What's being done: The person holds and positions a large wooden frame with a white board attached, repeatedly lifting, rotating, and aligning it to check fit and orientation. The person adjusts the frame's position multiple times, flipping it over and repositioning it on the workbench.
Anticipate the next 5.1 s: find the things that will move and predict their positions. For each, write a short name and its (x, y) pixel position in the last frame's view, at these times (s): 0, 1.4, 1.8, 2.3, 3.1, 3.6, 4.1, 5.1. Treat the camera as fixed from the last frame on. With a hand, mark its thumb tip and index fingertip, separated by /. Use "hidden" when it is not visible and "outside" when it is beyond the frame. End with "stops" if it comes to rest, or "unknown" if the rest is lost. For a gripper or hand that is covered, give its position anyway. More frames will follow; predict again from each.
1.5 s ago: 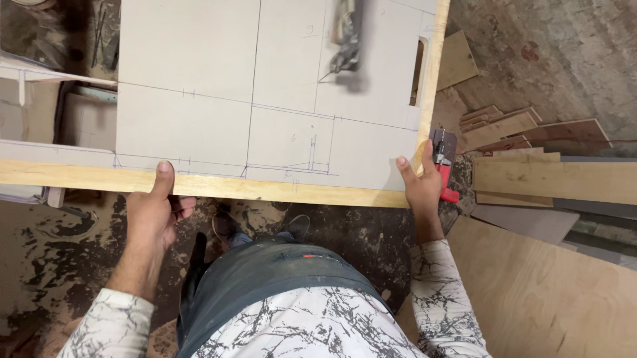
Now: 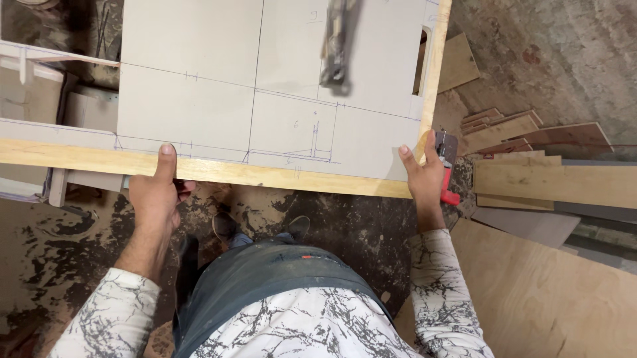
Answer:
wooden frame with white marked board: (241, 32) (236, 28) (232, 30) (233, 34) (239, 43) (246, 83) (248, 102) (249, 111)
left hand: (167, 146)/(176, 160) (167, 131)/(177, 147) (165, 128)/(175, 143) (164, 124)/(171, 135) (166, 173)/(172, 177) (169, 225)/(176, 226) (171, 240)/(178, 240) (171, 248)/(176, 244)
right hand: (402, 146)/(430, 132) (402, 130)/(431, 115) (400, 130)/(429, 115) (398, 128)/(429, 114) (399, 166)/(428, 150) (399, 210)/(426, 194) (398, 225)/(425, 210) (398, 235)/(423, 218)

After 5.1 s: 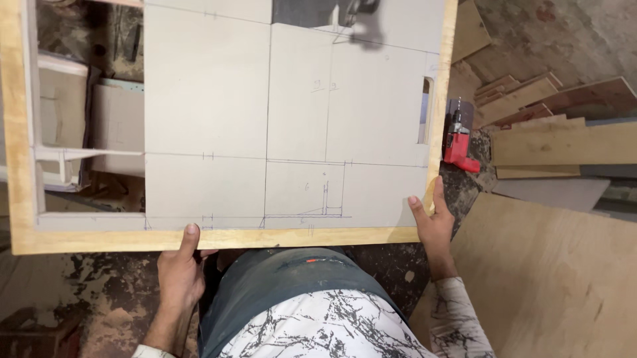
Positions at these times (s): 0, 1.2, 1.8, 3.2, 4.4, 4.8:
wooden frame with white marked board: (249, 87) (256, 93) (253, 84) (247, 93) (216, 71) (174, 53)
left hand: (192, 227)/(198, 223) (198, 231)/(204, 235) (194, 224)/(201, 224) (192, 233)/(200, 232) (52, 191)/(74, 183) (99, 209)/(109, 207)
right hand: (412, 198)/(439, 179) (414, 202)/(440, 184) (415, 195)/(442, 176) (414, 200)/(439, 181) (429, 80)/(455, 48) (404, 47)/(426, 14)

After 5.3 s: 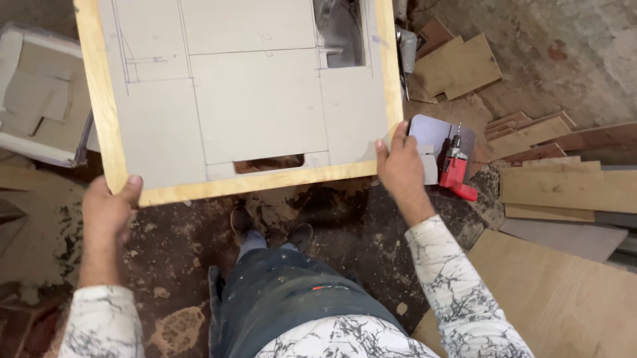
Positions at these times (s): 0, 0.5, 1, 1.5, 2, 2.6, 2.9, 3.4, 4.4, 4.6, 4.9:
wooden frame with white marked board: (234, 15) (262, 15) (257, 39) (242, 47) (215, 65) (242, 79) (270, 89) (288, 107) (296, 74) (301, 55) (305, 35)
left hand: (137, 177)/(135, 177) (113, 173)/(109, 170) (104, 188)/(99, 186) (103, 141)/(104, 134) (158, 215)/(157, 210) (258, 240)/(261, 241) (300, 258)/(312, 244) (98, 146)/(108, 146) (89, 122)/(82, 135) (90, 93)/(87, 108) (95, 51)/(87, 66)
right hand: (379, 143)/(408, 122) (362, 197)/(392, 178) (362, 224)/(392, 205) (373, 217)/(398, 194) (348, 193)/(372, 176) (356, 258)/(343, 256) (358, 256)/(338, 246) (382, 262)/(367, 252) (388, 230)/(379, 221) (395, 209)/(383, 204) (408, 172)/(391, 174)

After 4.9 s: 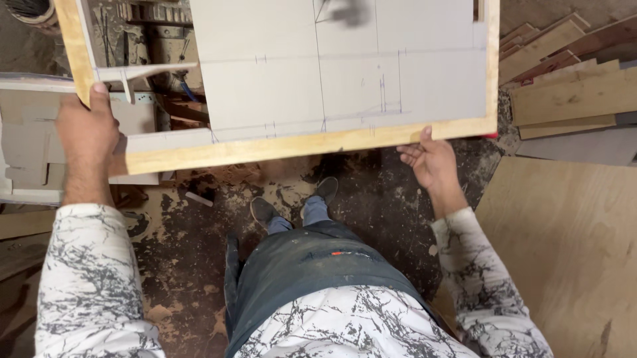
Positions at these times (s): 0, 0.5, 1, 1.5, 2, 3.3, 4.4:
wooden frame with white marked board: (296, 12) (300, 11) (290, 8) (282, 11) (275, 18) (233, 39) (250, 52)
left hand: (99, 86)/(96, 103) (104, 74)/(97, 87) (103, 83)/(103, 99) (109, 101)/(108, 115) (124, 131)/(135, 137) (246, 222)/(248, 226) (88, 244)/(113, 236)
right hand: (429, 126)/(412, 132) (366, 135)/(395, 111) (356, 123)/(388, 95) (358, 115)/(389, 84) (366, 111)/(392, 77) (322, 195)/(340, 165) (377, 194)/(401, 170)

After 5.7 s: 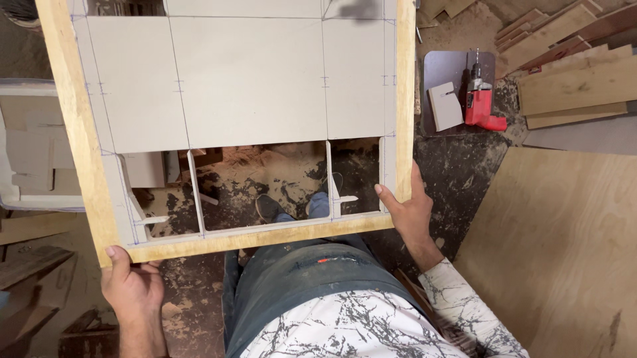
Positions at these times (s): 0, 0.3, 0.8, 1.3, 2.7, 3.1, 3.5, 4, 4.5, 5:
left hand: (106, 248)/(120, 234) (108, 248)/(121, 232) (107, 246)/(121, 233) (110, 241)/(126, 231) (119, 249)/(134, 240) (126, 248)/(141, 239) (131, 253)/(144, 242) (123, 249)/(135, 238) (119, 244)/(135, 237) (119, 245)/(134, 240)
right hand: (379, 187)/(407, 156) (380, 189)/(407, 158) (380, 187)/(408, 156) (382, 181)/(409, 150) (384, 180)/(409, 149) (387, 174)/(412, 142) (388, 174)/(414, 141) (383, 179)/(409, 148) stops

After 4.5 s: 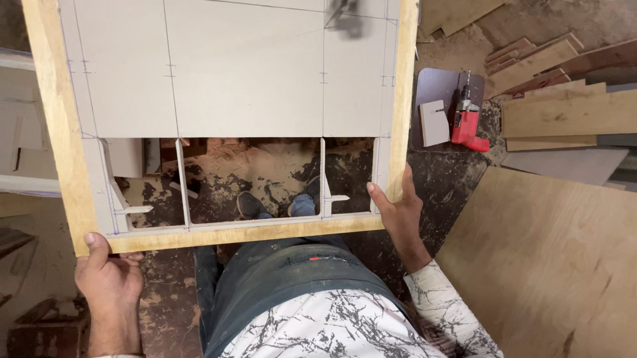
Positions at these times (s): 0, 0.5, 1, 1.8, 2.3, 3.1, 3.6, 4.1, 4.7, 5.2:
wooden frame with white marked board: (245, 28) (244, 23) (239, 21) (240, 18) (241, 15) (239, 8) (236, 10) (238, 6) stops
left hand: (87, 231)/(105, 225) (87, 233)/(104, 228) (82, 230)/(102, 226) (89, 228)/(108, 222) (87, 224)/(106, 217) (79, 217)/(103, 213) (81, 217)/(101, 211) (79, 211)/(102, 206) (78, 206)/(102, 200) (76, 202)/(100, 197)
right hand: (372, 186)/(400, 159) (371, 183)/(399, 156) (369, 181)/(396, 153) (373, 174)/(399, 146) (372, 172)/(399, 145) (372, 168)/(399, 140) (372, 163)/(398, 135) (374, 162)/(400, 135) (374, 157)/(398, 129) (372, 153)/(397, 126)

